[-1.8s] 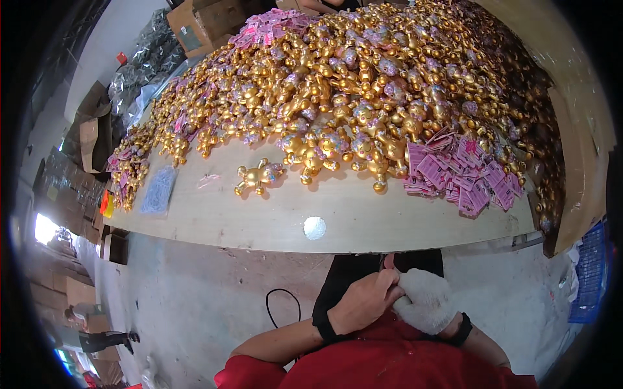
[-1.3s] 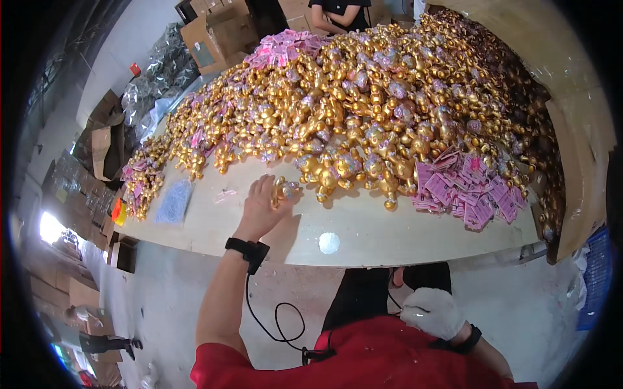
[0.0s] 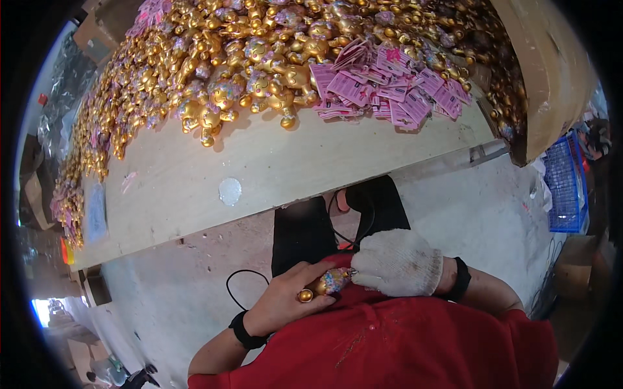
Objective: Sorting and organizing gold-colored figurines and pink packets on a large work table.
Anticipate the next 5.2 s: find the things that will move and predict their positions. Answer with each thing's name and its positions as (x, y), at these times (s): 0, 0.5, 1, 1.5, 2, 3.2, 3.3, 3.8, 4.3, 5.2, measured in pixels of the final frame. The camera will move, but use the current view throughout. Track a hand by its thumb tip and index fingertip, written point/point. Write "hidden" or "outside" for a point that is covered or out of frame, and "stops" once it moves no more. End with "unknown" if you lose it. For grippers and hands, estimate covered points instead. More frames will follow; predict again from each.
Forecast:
gold bear figurine with patterned head: (326, 284) (332, 289) (337, 289) (339, 290) (341, 290) (345, 285) (340, 282) (215, 265) (68, 103) hidden
left hand: (335, 301)/(333, 263) (338, 304)/(337, 269) (340, 305)/(339, 271) (341, 306)/(343, 272) (342, 306)/(344, 275) (345, 301)/(345, 270) (343, 299)/(341, 265) (220, 257)/(223, 239) (65, 126)/(77, 113) (140, 164)/(140, 155)
right hand: (362, 280)/(366, 274) (363, 285)/(372, 278) (366, 285)/(376, 277) (372, 284)/(378, 279) (373, 287)/(376, 281) (371, 285)/(365, 277) (372, 276)/(363, 268) (360, 236)/(358, 238) (353, 228)/(354, 233) (360, 221)/(358, 225)

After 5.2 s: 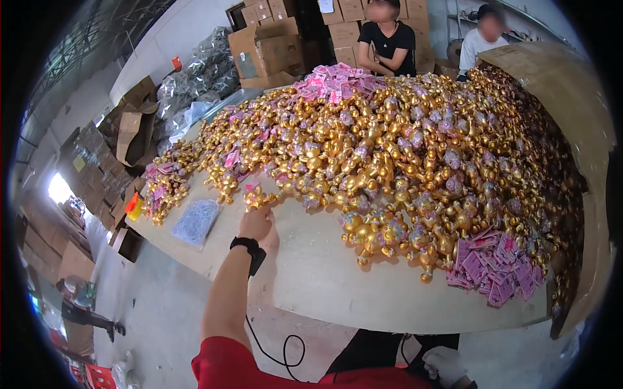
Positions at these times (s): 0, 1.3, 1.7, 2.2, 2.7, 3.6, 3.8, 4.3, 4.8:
gold bear figurine with patterned head: hidden (269, 233) (339, 269) (365, 277) (376, 283) stops
left hand: (268, 220)/(270, 211) (263, 245)/(251, 246) (318, 282)/(312, 279) (339, 291)/(336, 274) (452, 335)/(462, 325) (472, 224)/(468, 222) (475, 216)/(473, 214) (468, 210)/(466, 207) (464, 225)/(466, 223)
right hand: (428, 356)/(424, 359) (430, 364)/(427, 367) (444, 361)/(441, 361) (504, 327)/(500, 323) (533, 291)/(530, 288) (523, 295)/(522, 290) stops

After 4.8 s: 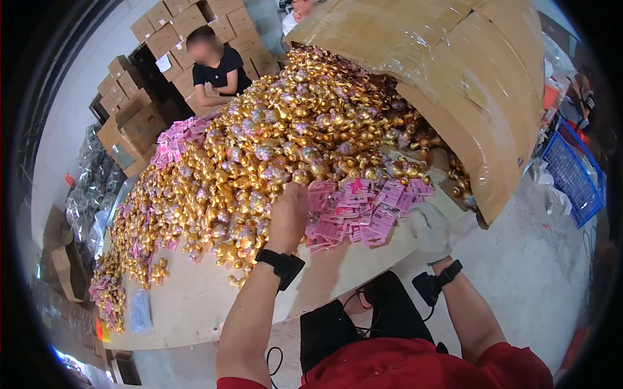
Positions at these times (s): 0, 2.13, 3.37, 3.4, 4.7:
gold bear figurine with patterned head: (251, 285) (251, 285) (251, 285) (251, 285) (302, 344)
left hand: (300, 198)/(300, 195) (363, 311)/(370, 308) (364, 343)/(359, 352) (365, 343)/(359, 353) (297, 348)/(311, 329)
right hand: (413, 215)/(410, 213) (368, 280)/(369, 279) (361, 356)/(366, 339) (361, 357)/(367, 340) (355, 338)/(351, 332)

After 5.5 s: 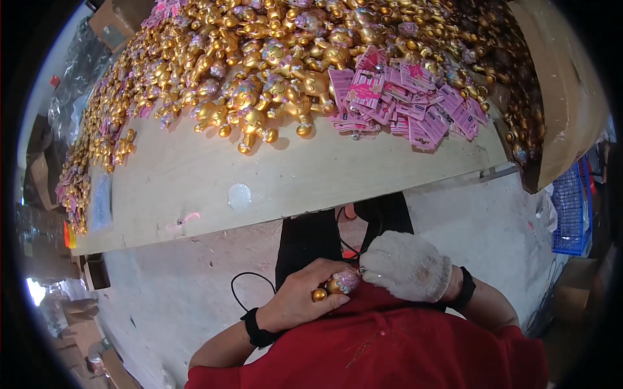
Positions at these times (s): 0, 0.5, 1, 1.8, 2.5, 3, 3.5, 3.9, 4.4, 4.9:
gold bear figurine with patterned head: (337, 285) (350, 288) (357, 289) (370, 293) (359, 280) (118, 177) hidden hidden hidden hidden
pink packet tag: hidden hidden hidden hidden hidden hidden hidden hidden (461, 122) (482, 106)
left hand: (347, 300)/(348, 269) (355, 303)/(355, 274) (360, 304)/(359, 279) (370, 307)/(363, 289) (361, 291)/(354, 269) (110, 180)/(116, 169) (220, 164)/(218, 145) (287, 196)/(292, 174) (399, 204)/(417, 171) (408, 191)/(421, 155)
right hand: (371, 278)/(371, 269) (385, 282)/(386, 276) (383, 289)/(390, 280) (386, 294)/(391, 288) (382, 276)/(380, 267) (365, 241)/(355, 229) (392, 223)/(386, 215) (470, 137)/(474, 118) (471, 120)/(471, 116) (487, 108)/(487, 112)

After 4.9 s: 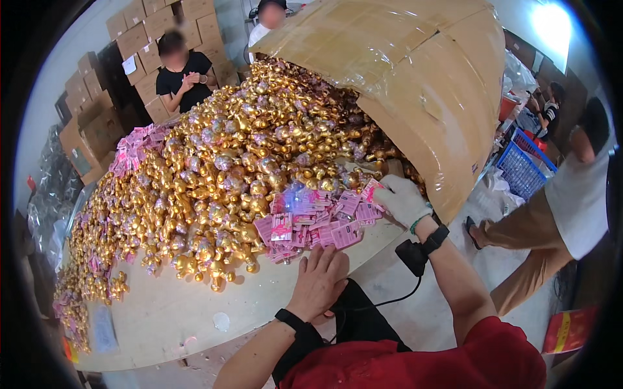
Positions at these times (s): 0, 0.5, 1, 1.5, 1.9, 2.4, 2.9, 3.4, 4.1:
pink packet tag: (373, 193) (371, 211) (353, 291) hidden hidden hidden hidden hidden hidden
left hand: (342, 283)/(339, 254) (334, 279)/(329, 256) (336, 286)/(335, 292) (338, 315)/(339, 315) (327, 324)/(321, 319) (322, 344)/(316, 345) (323, 351)/(318, 350) (212, 283)/(202, 276) (212, 263)/(200, 257)
right hand: (376, 193)/(380, 194) (373, 215)/(369, 212) (354, 284)/(348, 278) (327, 333)/(313, 298) (326, 330)/(319, 312) (324, 347)/(325, 340) (322, 350)/(327, 345) (328, 353)/(330, 348) (320, 354)/(324, 351)

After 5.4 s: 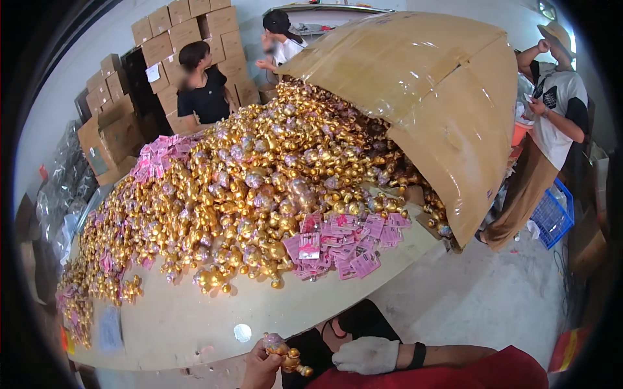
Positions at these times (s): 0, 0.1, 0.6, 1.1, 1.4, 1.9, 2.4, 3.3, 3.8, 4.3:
gold bear figurine with patterned head: (284, 355) (287, 357) (315, 379) (305, 364) (310, 365) (330, 376) (342, 379) (330, 365) (268, 366) hidden
left hand: (278, 351)/(282, 347) (287, 356)/(285, 350) (321, 382)/(318, 367) (312, 371)/(298, 347) (318, 375)/(305, 352) (334, 387)/(325, 365) outside/(335, 372) (332, 380)/(323, 357) (262, 365)/(259, 347) (111, 280)/(114, 273)
right hand: (342, 369)/(341, 364) (345, 369)/(343, 365) (345, 371)/(340, 364) (339, 352)/(338, 347) (336, 355)/(341, 351) (353, 368)/(351, 364) (358, 378)/(361, 373) (350, 362)/(353, 356) (360, 345)/(355, 337) (357, 352)/(353, 348)

